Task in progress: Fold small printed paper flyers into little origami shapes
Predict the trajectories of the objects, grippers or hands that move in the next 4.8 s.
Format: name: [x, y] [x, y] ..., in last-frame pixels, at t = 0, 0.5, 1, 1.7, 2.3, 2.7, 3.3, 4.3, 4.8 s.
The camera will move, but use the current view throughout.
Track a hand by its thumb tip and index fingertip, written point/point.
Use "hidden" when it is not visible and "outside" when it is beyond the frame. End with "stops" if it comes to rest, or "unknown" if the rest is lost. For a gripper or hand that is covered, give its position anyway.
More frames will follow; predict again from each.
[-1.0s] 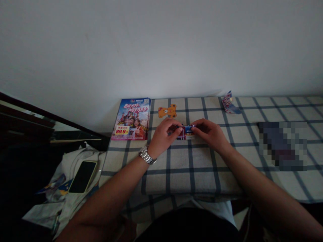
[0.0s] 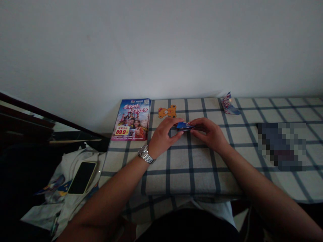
left hand: [181, 132]/[184, 122] [181, 132]/[184, 125] [182, 137]/[184, 126] [182, 138]/[183, 128] stops
right hand: [192, 133]/[192, 126] [192, 133]/[189, 129] [194, 133]/[188, 130] [190, 134]/[184, 129] [187, 136]/[186, 132] [187, 136]/[186, 135] [186, 136]/[187, 134] [184, 133]/[186, 133] [185, 136]/[184, 133]

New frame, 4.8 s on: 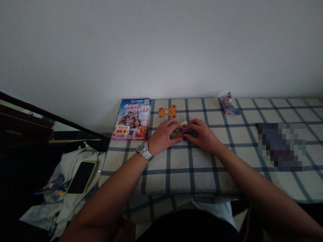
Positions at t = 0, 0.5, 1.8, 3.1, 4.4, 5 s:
left hand: [182, 139]/[183, 130] [182, 138]/[183, 130] [179, 132]/[182, 131] [183, 138]/[184, 131] [183, 139]/[183, 132] [184, 141]/[183, 133]

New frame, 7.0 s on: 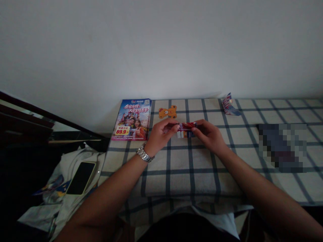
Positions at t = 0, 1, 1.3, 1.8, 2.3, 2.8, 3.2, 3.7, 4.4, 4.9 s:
small folded printed flyer: [185, 130] [185, 132] [184, 133] [187, 131] [185, 132] [184, 133] [186, 134] [186, 133] [186, 134] [188, 138]
left hand: [180, 127]/[179, 127] [180, 126]/[181, 127] [180, 126]/[181, 128] [179, 125]/[178, 126] [180, 126]/[179, 127] [179, 125]/[177, 128] [182, 128]/[180, 128] [181, 126]/[179, 126] [177, 126]/[177, 129] [185, 132]/[183, 133]

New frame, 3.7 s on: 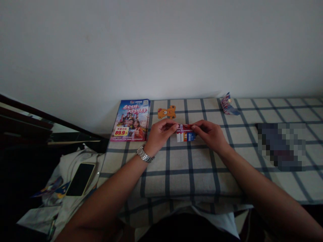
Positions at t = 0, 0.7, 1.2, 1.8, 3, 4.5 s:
left hand: [180, 126]/[178, 126] [176, 126]/[176, 129] [185, 132]/[182, 133] [185, 135]/[186, 128] [180, 129]/[178, 127] [179, 127]/[178, 126]
right hand: [192, 127]/[191, 129] [192, 128]/[190, 129] [191, 130]/[189, 131] [190, 133]/[191, 134] [194, 128]/[192, 130] [192, 129]/[190, 132]

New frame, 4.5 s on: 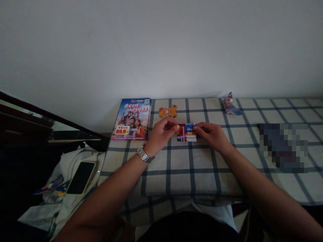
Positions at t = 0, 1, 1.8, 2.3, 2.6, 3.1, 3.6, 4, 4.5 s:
small folded printed flyer: [186, 132] [187, 134] [185, 133] [185, 131] [187, 131] [186, 131] [186, 130] [187, 129] [182, 124]
right hand: [194, 129]/[191, 132] [192, 129]/[190, 133] [191, 131]/[188, 135] [194, 126]/[191, 135] [190, 133]/[189, 136] [193, 130]/[188, 136] [193, 129]/[190, 136] [194, 127]/[190, 134] [192, 130]/[191, 122]

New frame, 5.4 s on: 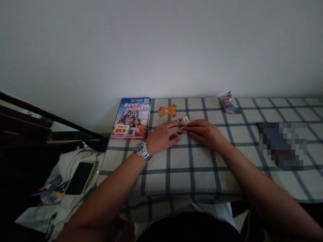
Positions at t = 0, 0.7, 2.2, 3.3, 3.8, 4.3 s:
small folded printed flyer: [183, 124] [184, 127] [185, 134] stops
left hand: [181, 137]/[183, 132] [182, 137]/[184, 133] [180, 131]/[180, 129] [181, 130]/[180, 128] [181, 129]/[184, 124] [182, 129]/[184, 125]
right hand: [190, 133]/[185, 131] [189, 135]/[187, 133] [190, 130]/[190, 131] [187, 129]/[185, 124] [191, 127]/[193, 122] [190, 128]/[190, 131]

